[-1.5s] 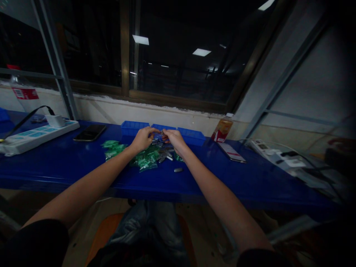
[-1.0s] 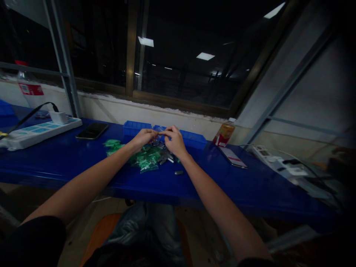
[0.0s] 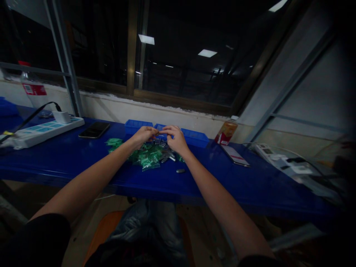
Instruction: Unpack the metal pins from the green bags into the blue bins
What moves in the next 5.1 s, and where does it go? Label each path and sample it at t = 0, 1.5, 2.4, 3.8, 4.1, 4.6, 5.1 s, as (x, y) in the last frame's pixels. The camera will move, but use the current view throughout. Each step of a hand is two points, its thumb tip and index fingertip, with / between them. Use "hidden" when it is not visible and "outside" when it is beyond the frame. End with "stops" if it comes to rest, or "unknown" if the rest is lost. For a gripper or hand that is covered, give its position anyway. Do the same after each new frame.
left hand: (159, 131)/(159, 133) (160, 131)/(158, 130) (161, 131)/(160, 132) (158, 130)/(164, 130) (158, 123)/(166, 134) (161, 131)/(162, 129) (158, 122)/(164, 134)
right hand: (169, 135)/(159, 133) (167, 132)/(163, 132) (165, 132)/(163, 130) (166, 129)/(164, 131) (168, 132)/(164, 132) (167, 126)/(163, 133) (166, 131)/(162, 131)

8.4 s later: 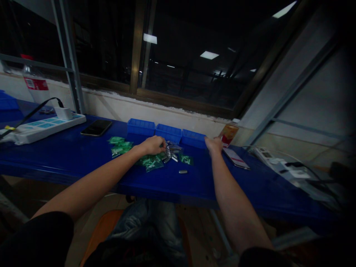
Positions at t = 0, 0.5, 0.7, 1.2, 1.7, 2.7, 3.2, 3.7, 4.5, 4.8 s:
small clear plastic bag: hidden hidden (169, 145) (165, 133) (167, 136) (165, 133) (168, 134) (165, 136) (165, 135) (163, 132)
left hand: (164, 150)/(164, 149) (164, 147)/(166, 145) (165, 145)/(167, 142) (162, 133)/(162, 132) (165, 135)/(164, 136) (160, 130)/(160, 129) (162, 134)/(165, 134) (164, 130)/(163, 133) (163, 125)/(165, 135) (162, 129)/(161, 130)

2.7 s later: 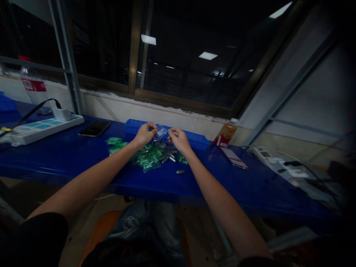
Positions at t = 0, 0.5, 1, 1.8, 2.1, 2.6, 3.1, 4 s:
small clear plastic bag: (162, 133) (165, 134) (163, 136) (163, 135) (161, 132) (164, 135) (162, 134) (195, 124)
left hand: (158, 130)/(157, 129) (160, 134)/(163, 134) (161, 130)/(161, 133) (161, 125)/(162, 135) (160, 129)/(159, 130) (163, 132)/(163, 135) (159, 131)/(159, 131) (171, 153)/(170, 151)
right hand: (168, 129)/(167, 131) (167, 131)/(169, 127) (168, 134)/(164, 133) (167, 134)/(163, 133) (166, 136)/(162, 134) (167, 133)/(167, 133) (168, 137)/(164, 133) (196, 123)/(194, 122)

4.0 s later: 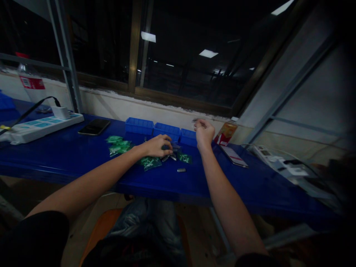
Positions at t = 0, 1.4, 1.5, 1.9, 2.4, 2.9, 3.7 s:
left hand: (171, 151)/(171, 150) (163, 127)/(163, 131) (162, 128)/(163, 131) (162, 129)/(161, 132) (161, 129)/(160, 133) (164, 132)/(167, 131) (163, 127)/(163, 131)
right hand: (197, 121)/(195, 120) (170, 134)/(167, 132) (170, 133)/(168, 130) (165, 133)/(166, 134) (167, 133)/(164, 132) (176, 121)/(169, 131) (167, 133)/(161, 131)

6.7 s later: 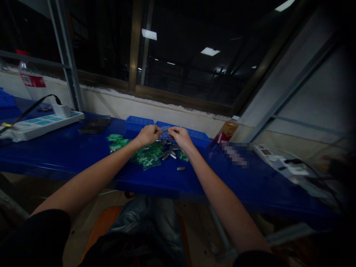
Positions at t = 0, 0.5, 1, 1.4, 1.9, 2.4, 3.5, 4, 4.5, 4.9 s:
small clear plastic bag: (165, 134) (168, 131) (166, 129) (165, 129) (167, 130) (165, 127) stops
left hand: (161, 132)/(160, 135) (164, 133)/(164, 135) (161, 129)/(161, 131) (164, 128)/(163, 131) (167, 130)/(165, 132) (165, 125)/(164, 129) (166, 126)/(162, 130) (166, 125)/(164, 129) stops

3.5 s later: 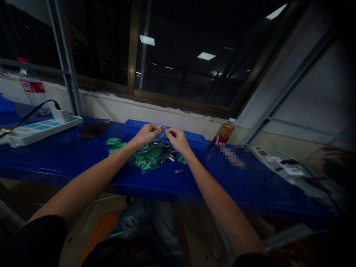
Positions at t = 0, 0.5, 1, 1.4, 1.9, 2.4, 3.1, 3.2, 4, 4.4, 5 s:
small clear plastic bag: (164, 131) (164, 130) (164, 129) (164, 129) (165, 130) (163, 130) (164, 129) (165, 130) (200, 131) hidden hidden
small clear plastic bag: hidden hidden hidden hidden hidden hidden hidden hidden hidden (168, 145) (165, 138)
left hand: (164, 130)/(160, 134) (164, 128)/(162, 132) (164, 128)/(161, 132) (166, 128)/(163, 131) (164, 129)/(163, 129) (165, 128)/(163, 132) (165, 127)/(164, 130) (163, 126)/(162, 127) (165, 147)/(167, 146) (164, 148)/(167, 148) (163, 140)/(163, 140)
right hand: (166, 132)/(166, 136) (167, 131)/(166, 135) (167, 132)/(166, 135) (165, 133)/(165, 134) (165, 133)/(166, 135) (165, 132)/(165, 134) (166, 128)/(166, 133) (171, 123)/(166, 132) (198, 128)/(201, 129) (169, 146)/(168, 144) (166, 134)/(167, 139)

